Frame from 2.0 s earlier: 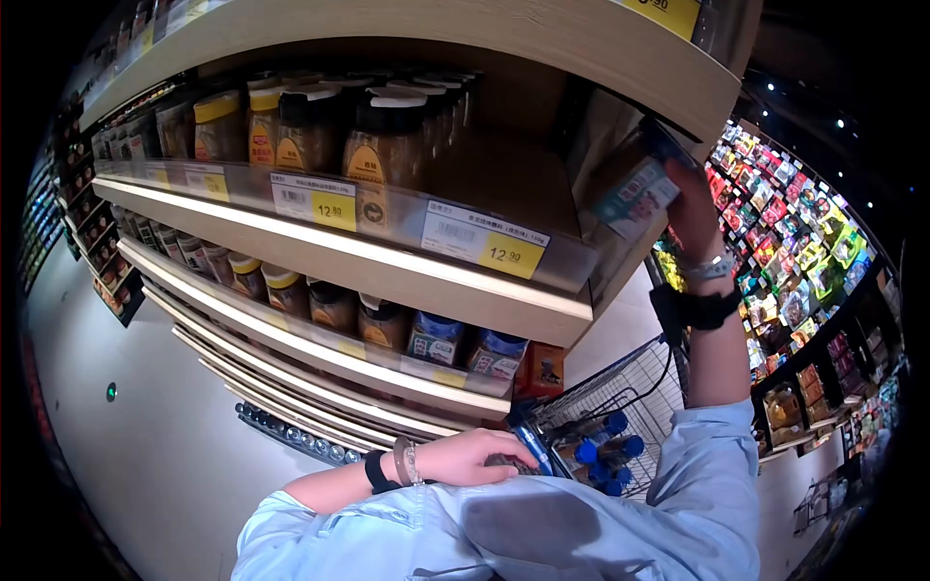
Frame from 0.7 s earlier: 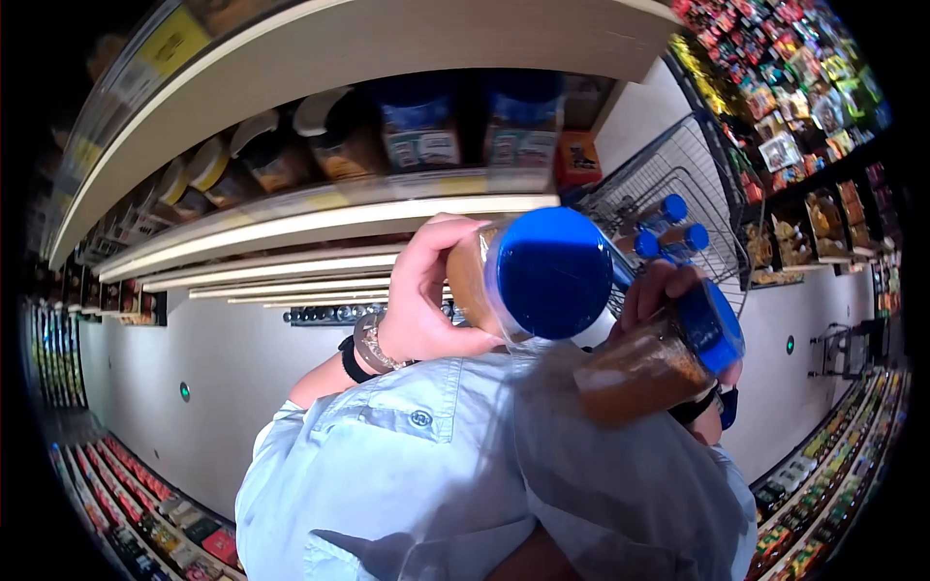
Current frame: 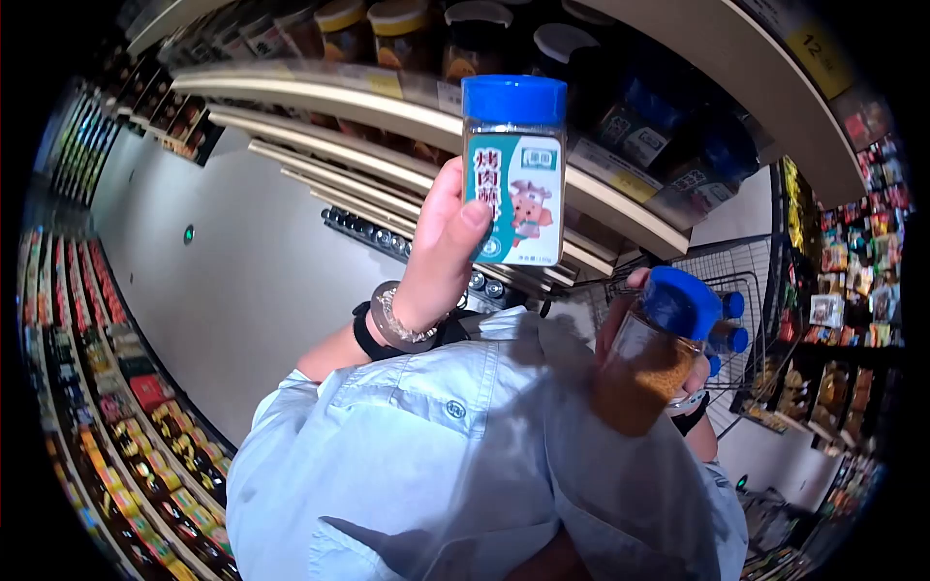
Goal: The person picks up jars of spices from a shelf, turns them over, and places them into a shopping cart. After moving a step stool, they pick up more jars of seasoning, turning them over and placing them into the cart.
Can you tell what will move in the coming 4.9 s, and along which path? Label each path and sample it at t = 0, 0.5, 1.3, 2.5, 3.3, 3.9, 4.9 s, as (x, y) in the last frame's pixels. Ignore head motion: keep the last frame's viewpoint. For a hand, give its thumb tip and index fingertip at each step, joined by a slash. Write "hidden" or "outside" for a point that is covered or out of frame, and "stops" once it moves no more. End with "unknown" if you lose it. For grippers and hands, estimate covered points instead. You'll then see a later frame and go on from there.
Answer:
blue-lidded seasoning jar with teal label: (654, 352) (669, 383) (632, 468) (615, 451) (656, 457) (649, 450) (737, 344)
blue-lidded seasoning jar with teal label: (513, 171) (568, 284) (575, 346) (596, 325) (578, 332) (587, 348) (623, 352)
left hand: (480, 199)/(500, 159) (550, 315)/(553, 271) (515, 363)/(576, 326) (546, 349)/(601, 302) (497, 344)/(568, 287) (528, 365)/(588, 320) (588, 363)/(620, 309)
right hand: (694, 391)/(627, 278) (690, 401)/(647, 310) (628, 489)/(631, 455) (619, 455)/(629, 427) (652, 470)/(657, 426) (647, 475)/(652, 422) (759, 310)/(713, 303)

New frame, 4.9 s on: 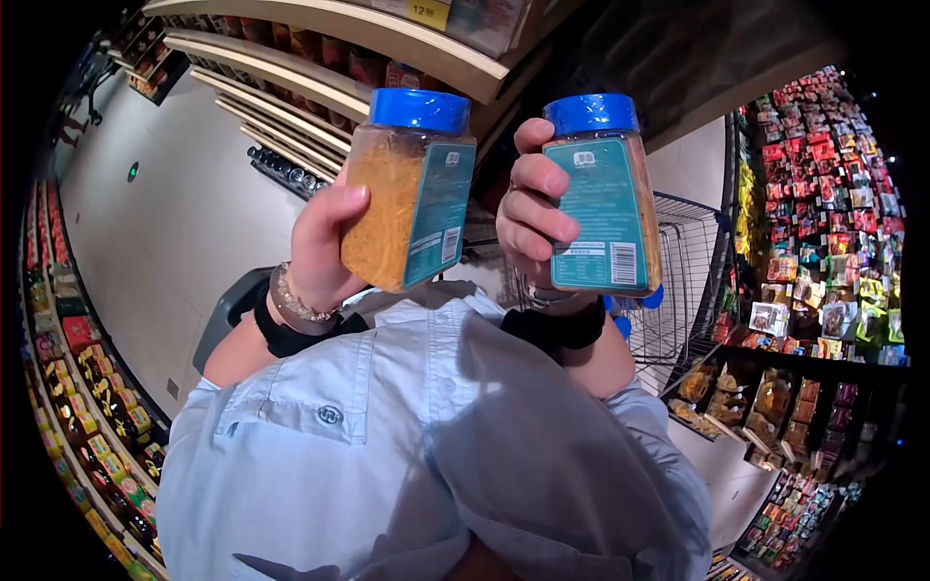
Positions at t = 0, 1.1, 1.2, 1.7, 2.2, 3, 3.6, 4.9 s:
blue-lidded seasoning jar with teal label: (600, 198) (523, 169) (571, 158) hidden hidden hidden hidden hidden
blue-lidded seasoning jar with teal label: (408, 192) (389, 131) (333, 85) hidden (166, 0) outside hidden hidden
blue-lidded seasoning jar with teal label: (630, 253) (630, 253) (630, 253) (630, 253) hidden hidden hidden (656, 233)
left hand: (340, 181)/(410, 139) (405, 160)/(350, 69) (346, 115)/(269, 31) unknown
right hand: (639, 162)/(541, 123) (511, 171)/(558, 104) (559, 167)/(612, 105) unknown

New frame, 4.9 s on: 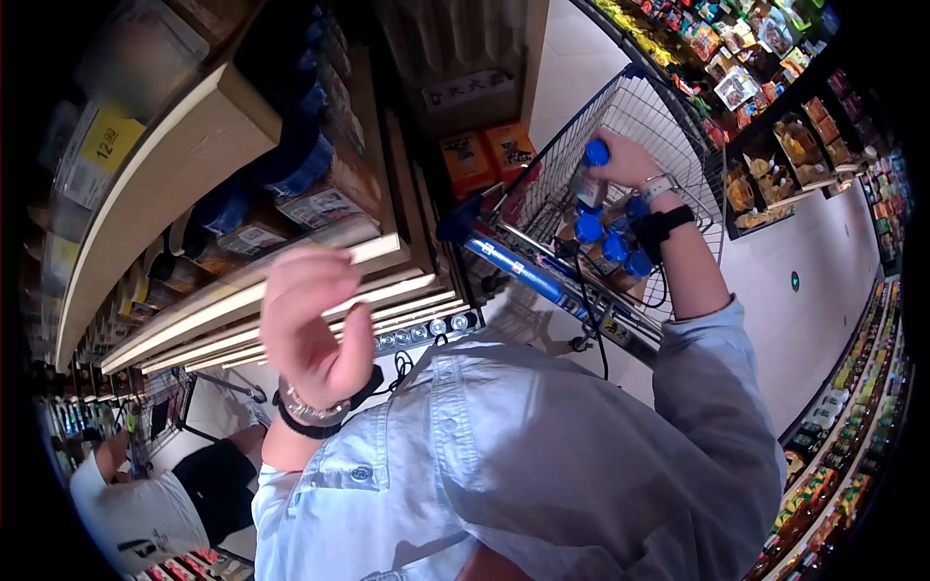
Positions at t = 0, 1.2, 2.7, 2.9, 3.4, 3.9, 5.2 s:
blue-lidded seasoning jar with teal label: (591, 173) (469, 238) (446, 249) (417, 265) (352, 294) (270, 319) (385, 331)
blue-lidded seasoning jar with teal label: (635, 212) (629, 210) (707, 170) (660, 165) (504, 226) (463, 327) (492, 423)
left hand: (369, 301)/(343, 271) (422, 243)/(501, 191) (391, 276)/(469, 185) (374, 294)/(450, 203) (347, 307)/(425, 213) (361, 327)/(297, 234) (510, 305)/(463, 217)
right hand: (589, 170)/(595, 141) (619, 203)/(645, 184) (772, 144)/(663, 31) (742, 125)/(625, 21) (626, 149)/(514, 59) (502, 290)/(451, 178) (520, 324)/(556, 210)

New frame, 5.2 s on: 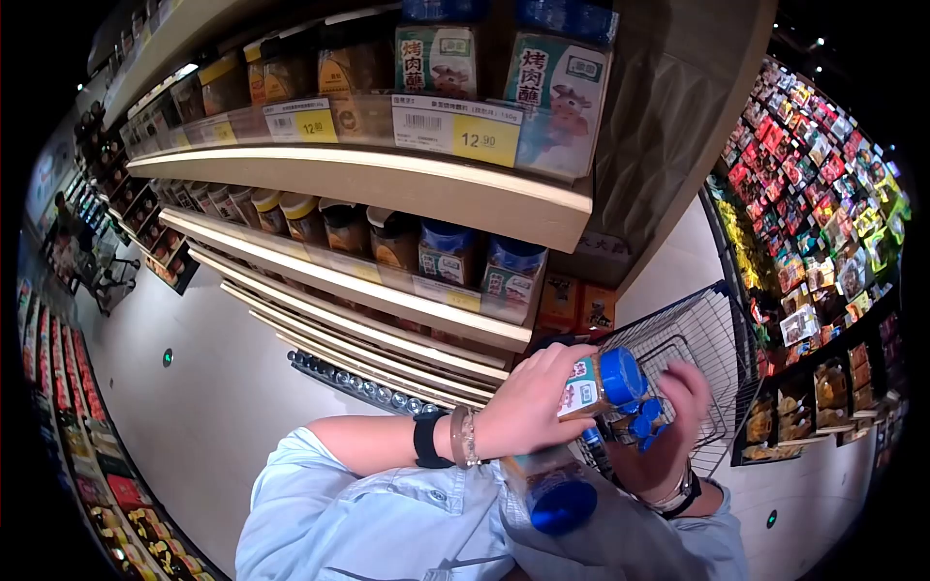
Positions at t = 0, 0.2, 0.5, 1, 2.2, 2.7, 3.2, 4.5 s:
blue-lidded seasoning jar with teal label: (593, 383) (585, 382) (575, 379) (604, 354) hidden hidden hidden hidden
blue-lidded seasoning jar with teal label: (549, 487) (546, 489) (535, 491) (498, 488) (341, 366) (284, 350) (456, 373) (697, 403)
left hand: (587, 419)/(595, 347) (579, 417)/(583, 345) (564, 413)/(567, 340) (543, 419)/(537, 327) (295, 367)/(352, 320) (237, 348)/(271, 313) (423, 414)/(450, 318) (686, 407)/(710, 337)
right hand: (600, 430)/(667, 369) (567, 422)/(621, 347) (562, 415)/(608, 321) (616, 394)/(629, 297) (597, 63)/(583, 45) (633, 83)/(620, 68) (730, 259)/(735, 218) (711, 429)/(695, 383)

